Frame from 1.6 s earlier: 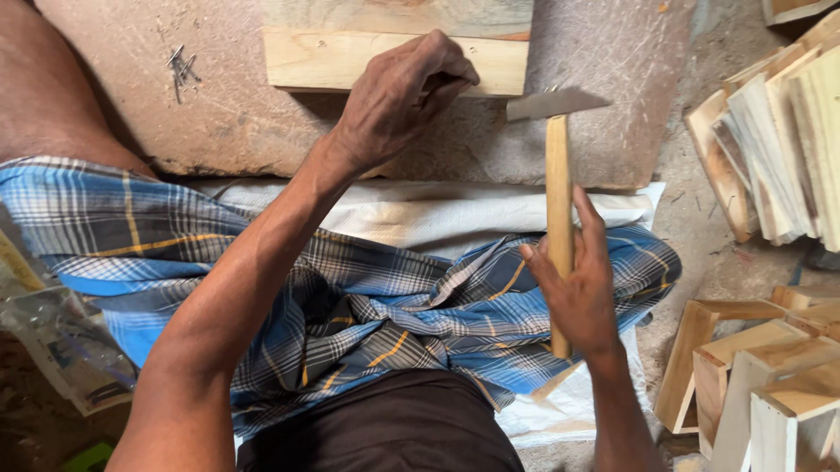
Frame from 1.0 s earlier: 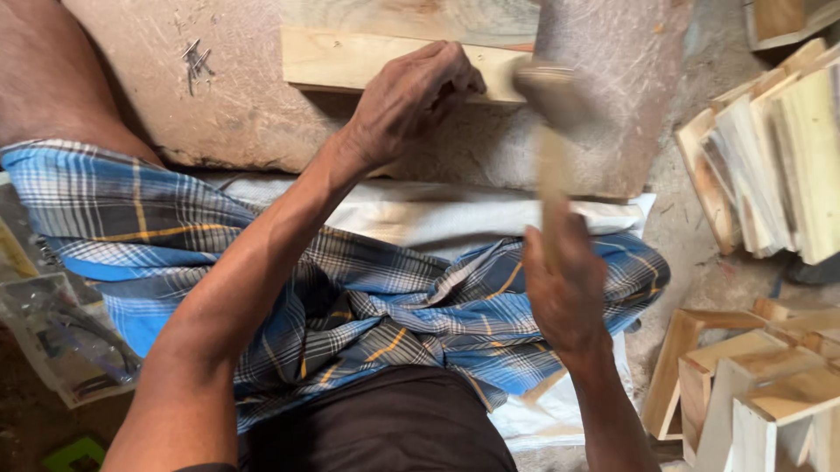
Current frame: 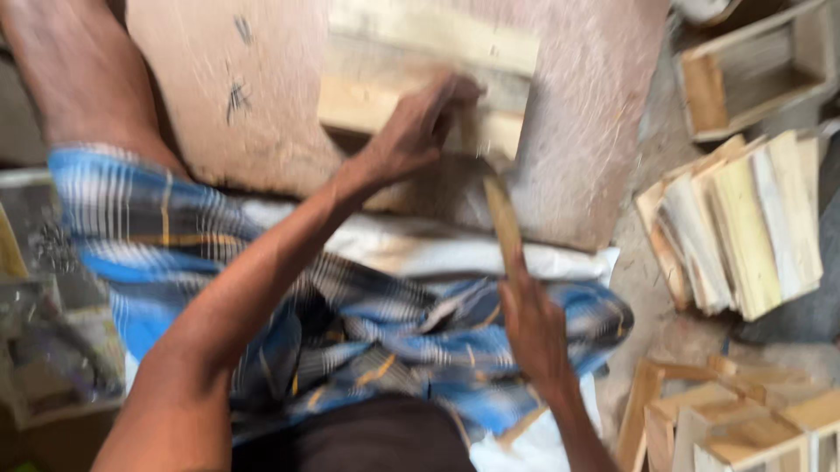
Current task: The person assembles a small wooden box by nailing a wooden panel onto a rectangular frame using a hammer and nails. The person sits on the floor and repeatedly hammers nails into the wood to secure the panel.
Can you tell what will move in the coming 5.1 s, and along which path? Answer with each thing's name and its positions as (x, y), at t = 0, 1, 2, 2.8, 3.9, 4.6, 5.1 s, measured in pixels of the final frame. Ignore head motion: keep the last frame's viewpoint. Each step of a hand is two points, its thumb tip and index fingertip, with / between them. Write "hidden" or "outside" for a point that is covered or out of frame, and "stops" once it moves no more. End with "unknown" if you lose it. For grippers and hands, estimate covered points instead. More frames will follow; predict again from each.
wooden-handled hammer: (501, 220) (690, 144) (525, 220) (484, 230) (493, 224) (544, 202) (589, 214)
left hand: (443, 123)/(474, 92) (439, 175)/(465, 143) (419, 148)/(397, 81) (204, 90)/(204, 84) (464, 129)/(470, 104) (462, 132)/(458, 120) (423, 189)/(437, 163)
right hand: (507, 288)/(522, 257) (548, 189)/(601, 149) (490, 282)/(525, 241) (452, 294)/(478, 257) (476, 276)/(501, 234) (504, 273)/(539, 237) (541, 308)/(576, 282)

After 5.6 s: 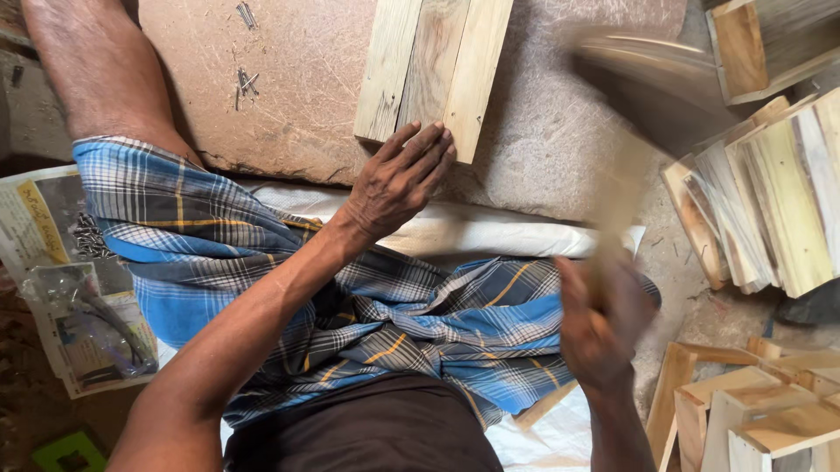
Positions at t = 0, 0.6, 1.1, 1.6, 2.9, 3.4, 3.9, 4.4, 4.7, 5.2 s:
wooden-handled hammer: (627, 177) (694, 257) (531, 240) (532, 225) (532, 225) (557, 266) (554, 258) (558, 257) (627, 169) (633, 141)
wooden box with three-plank panel: (434, 55) (435, 48) (433, 31) (451, 43) (416, 79) stops
left hand: (433, 174)/(449, 146) (431, 169)/(448, 141) (439, 138)/(455, 106) outside (459, 127)/(457, 109) (403, 96)/(409, 89) (454, 67)/(467, 55) (538, 53)/(553, 26) (542, 52)/(552, 30) (537, 54)/(545, 28)
right hand: (564, 272)/(588, 253) (552, 270)/(572, 247) (526, 296)/(549, 258) (472, 145)/(473, 129) (505, 238)/(506, 220) (556, 250)/(551, 236) (520, 287)/(543, 239) (528, 313)/(550, 270) (566, 266)/(622, 225) (570, 234)/(614, 193)

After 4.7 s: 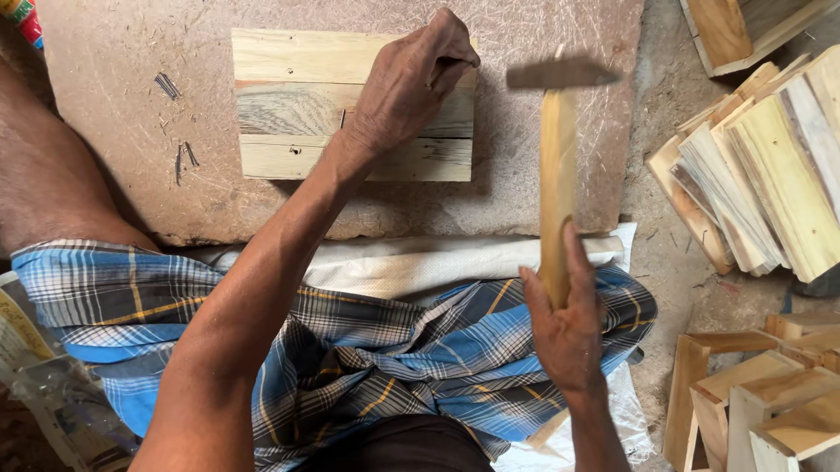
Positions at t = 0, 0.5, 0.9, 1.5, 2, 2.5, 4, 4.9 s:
wooden-handled hammer: (558, 177) (562, 144) (731, 177) (839, 324) (519, 260) (528, 249) (570, 209) (546, 181)
left hand: (463, 59)/(464, 38) (458, 62)/(455, 37) (434, 44)/outside (430, 42)/outside (423, 27)/(436, 5) (310, 110)/(325, 97) (467, 108)/(461, 80) (421, 88)/(442, 52)
right hand: (525, 279)/(571, 231) (526, 243)/(562, 196) (594, 266)/(637, 245) (647, 261)/(656, 232) (501, 319)/(531, 265) (499, 304)/(525, 255) (529, 289)/(578, 251) (538, 268)/(564, 232)

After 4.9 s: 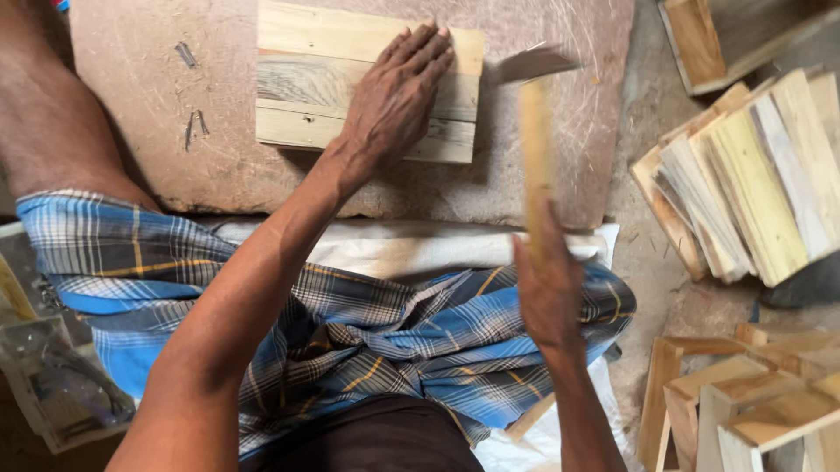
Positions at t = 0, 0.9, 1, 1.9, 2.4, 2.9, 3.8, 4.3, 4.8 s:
wooden-handled hammer: (537, 155) (539, 166) (551, 183) (507, 218) (512, 217) (518, 250) (555, 217) (703, 309) (745, 301)
wooden box with three-plank panel: (367, 85) (369, 77) (372, 86) (377, 93) (377, 93) (377, 93) (377, 93) (381, 106) hidden
left hand: (429, 76)/(451, 45) (423, 74)/(452, 41) (423, 79)/(451, 46) (312, 70)/(300, 44) (171, 143)/(170, 140) (312, 104)/(312, 86) (474, 129)/(473, 119) (451, 129)/(451, 99) unknown
right hand: (526, 243)/(552, 209) (523, 249)/(545, 216) (526, 261)/(559, 235) (483, 286)/(519, 240) (482, 276)/(522, 236) (500, 306)/(523, 267) (515, 283)/(557, 247) (543, 307)/(565, 299) (611, 308)/(696, 297)

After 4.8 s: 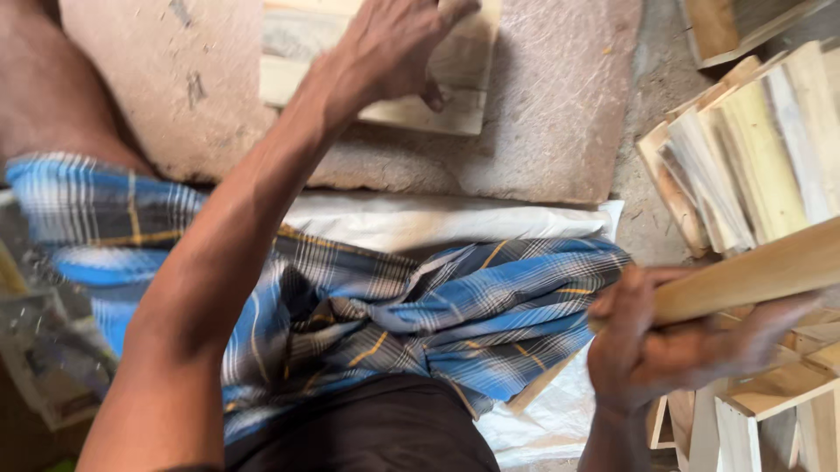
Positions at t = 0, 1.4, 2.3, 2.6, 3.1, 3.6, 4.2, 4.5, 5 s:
wooden-handled hammer: (768, 271) (503, 228) (502, 226) (496, 227) (502, 222) (525, 196) (561, 177) (529, 176) (516, 159)
right hand: (623, 281)/(714, 268) (482, 284)/(508, 240) (485, 277)/(510, 233) (489, 271)/(515, 230) (493, 270)/(517, 226) (506, 258)/(548, 210) (527, 250)/(570, 208) (509, 251)/(541, 210) (514, 240)/(539, 202)

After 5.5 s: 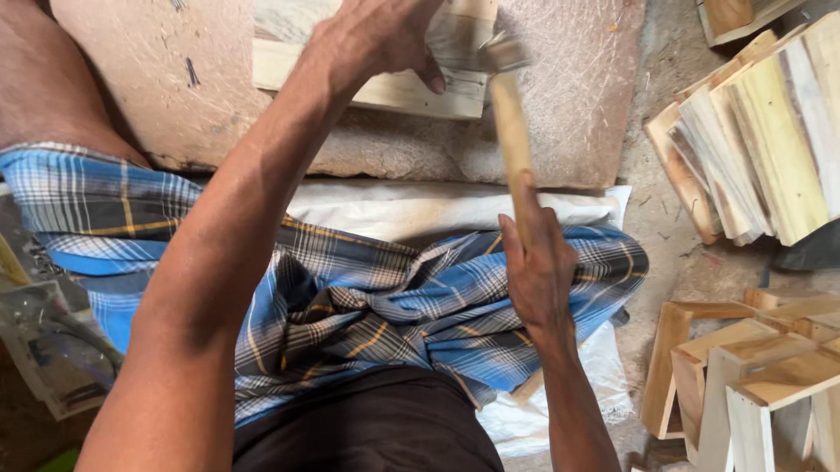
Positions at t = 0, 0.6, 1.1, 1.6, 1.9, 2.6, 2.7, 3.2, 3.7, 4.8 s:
wooden-handled hammer: (514, 147) (540, 203) (522, 206) (522, 210) (522, 210) (516, 209) (514, 210) (472, 203) (498, 209) (498, 209)
wooden box with three-plank panel: (374, 37) (366, 58) (375, 19) (400, 67) (394, 57) (349, 38) stops
left hand: (440, 80)/(435, 11) (450, 103)/outside (295, 28)/outside (182, 87)/(177, 83) (191, 84)/(182, 83) (237, 36)/(238, 2) (348, 58)/(366, 20) (449, 89)/(469, 63) (444, 12)/outside (463, 8)/outside
right hand: (507, 219)/(536, 180) (514, 255)/(551, 206) (498, 234)/(532, 202) (472, 122)/(495, 108) (471, 114)/(488, 114) (523, 221)/(560, 181) (519, 223)/(549, 184) (482, 223)/(514, 182) (498, 163)/(532, 125) (480, 210)/(502, 185)

